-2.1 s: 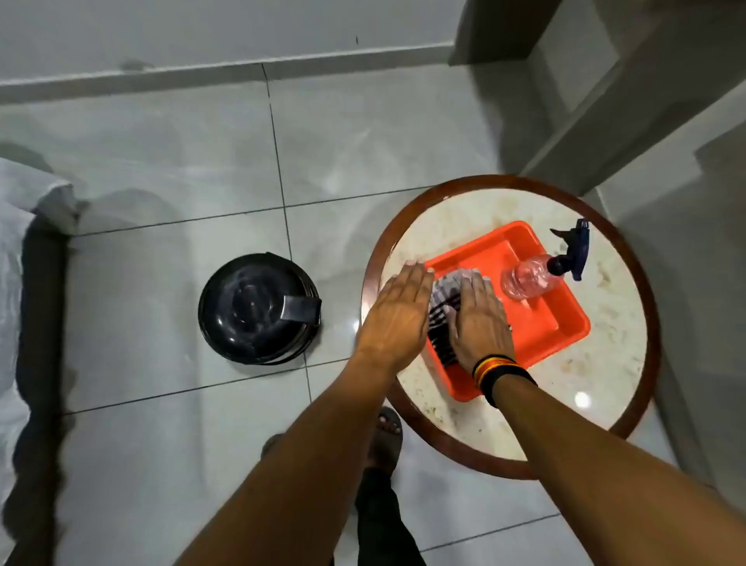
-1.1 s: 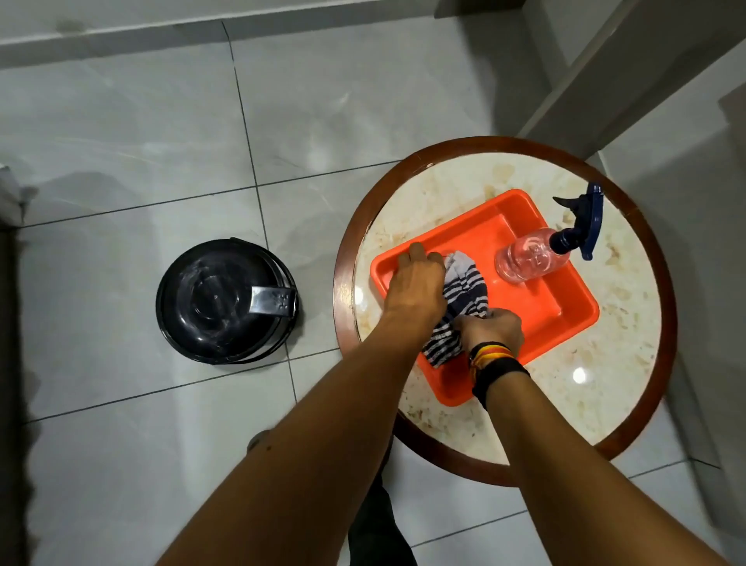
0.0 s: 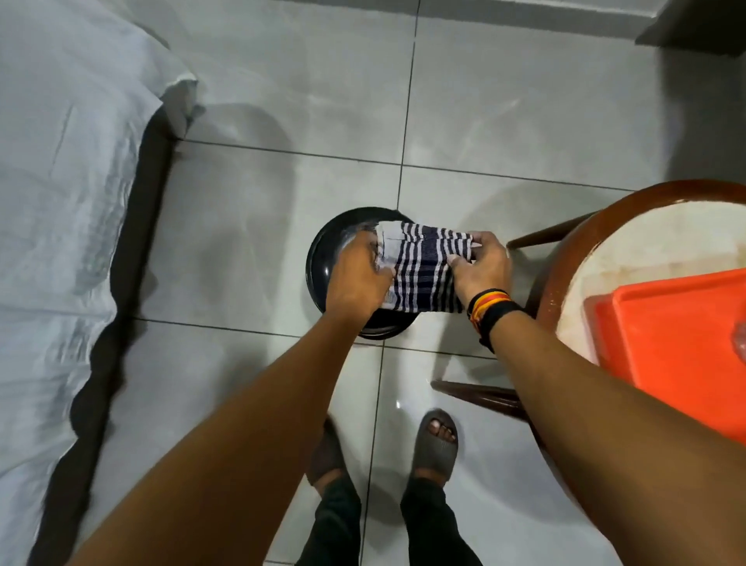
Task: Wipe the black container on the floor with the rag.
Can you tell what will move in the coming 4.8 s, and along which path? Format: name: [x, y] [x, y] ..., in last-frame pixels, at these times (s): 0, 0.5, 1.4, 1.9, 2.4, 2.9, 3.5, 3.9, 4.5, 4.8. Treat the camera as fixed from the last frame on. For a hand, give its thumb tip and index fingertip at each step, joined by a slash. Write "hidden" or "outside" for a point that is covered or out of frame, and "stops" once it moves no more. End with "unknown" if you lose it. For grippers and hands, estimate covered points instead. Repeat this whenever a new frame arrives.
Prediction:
black and white striped rag: [424, 267] [394, 270] [397, 264] [399, 259] [370, 224] [374, 231] [361, 232] [395, 250] [394, 292] [397, 279]
round black pedal bin: [361, 271] [361, 271] [361, 271] [361, 271] [361, 271] [361, 271] [361, 271] [361, 271] [377, 275] [378, 269]
left hand: [391, 266]/[381, 242] [358, 267]/[351, 260] [322, 259]/[317, 239] [335, 262]/[318, 238] [333, 263]/[319, 238] [335, 262]/[319, 238] [334, 263]/[318, 239] [334, 264]/[321, 240] [337, 267]/[327, 242] [338, 270]/[319, 250]
right hand: [457, 256]/[465, 238] [422, 260]/[440, 241] [372, 264]/[423, 251] [377, 257]/[423, 246] [351, 228]/[370, 207] [361, 234]/[377, 212] [347, 241]/[359, 215] [383, 259]/[403, 233] [373, 295]/[412, 290] [379, 292]/[408, 272]

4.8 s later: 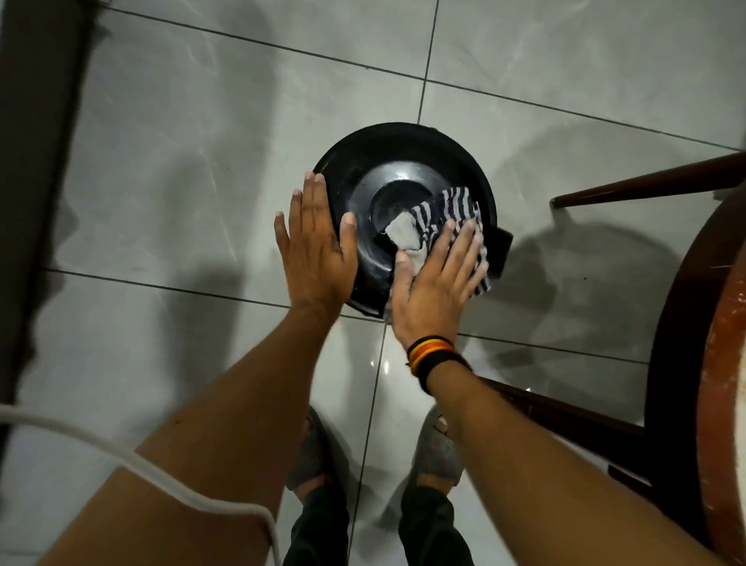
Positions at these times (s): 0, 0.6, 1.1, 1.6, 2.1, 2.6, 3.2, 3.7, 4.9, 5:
black and white striped rag: [437, 236] [461, 241] [460, 225] [463, 216] [445, 238] [409, 268] [411, 274] [419, 231] [423, 309] [400, 320]
left hand: [343, 216]/[313, 181] [361, 246]/[319, 229] [356, 176]/[346, 130] [354, 184]/[338, 141] [341, 207]/[316, 171] [342, 224]/[305, 194] [346, 224]/[312, 191] stops
right hand: [406, 255]/[453, 226] [436, 253]/[489, 239] [443, 243]/[480, 203] [445, 230]/[488, 211] [419, 256]/[463, 230] [382, 309]/[409, 261] [387, 320]/[390, 270] [395, 269]/[401, 223] [402, 339]/[440, 312] [378, 354]/[409, 320]

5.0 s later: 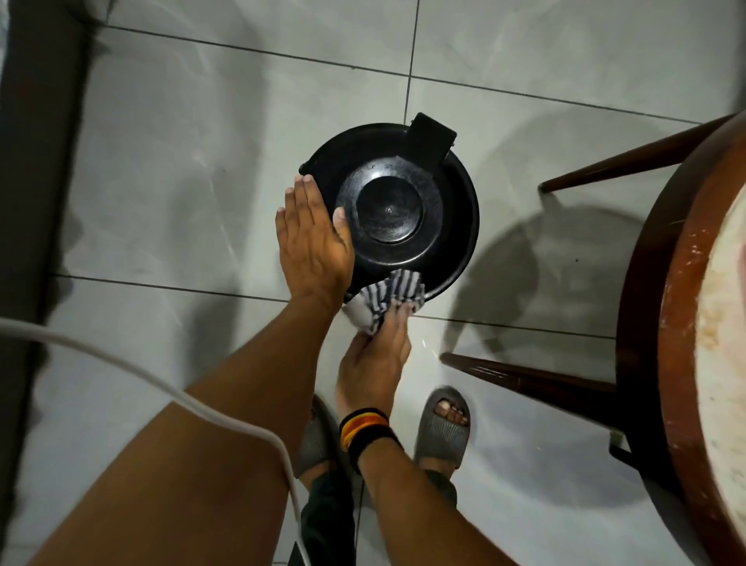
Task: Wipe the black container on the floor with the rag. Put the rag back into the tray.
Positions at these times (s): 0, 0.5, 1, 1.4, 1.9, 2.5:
black and white striped rag: [387, 299] [378, 305] [406, 222] [406, 239] [412, 230] outside
left hand: [334, 211]/[303, 181] [334, 210]/[302, 180] [334, 210]/[303, 181] [334, 207]/[305, 178] [407, 236]/[401, 161] outside
right hand: [367, 331]/[396, 298] [390, 334]/[398, 293] [389, 258]/[412, 214] [432, 237]/[447, 245] [436, 236]/[451, 225] outside

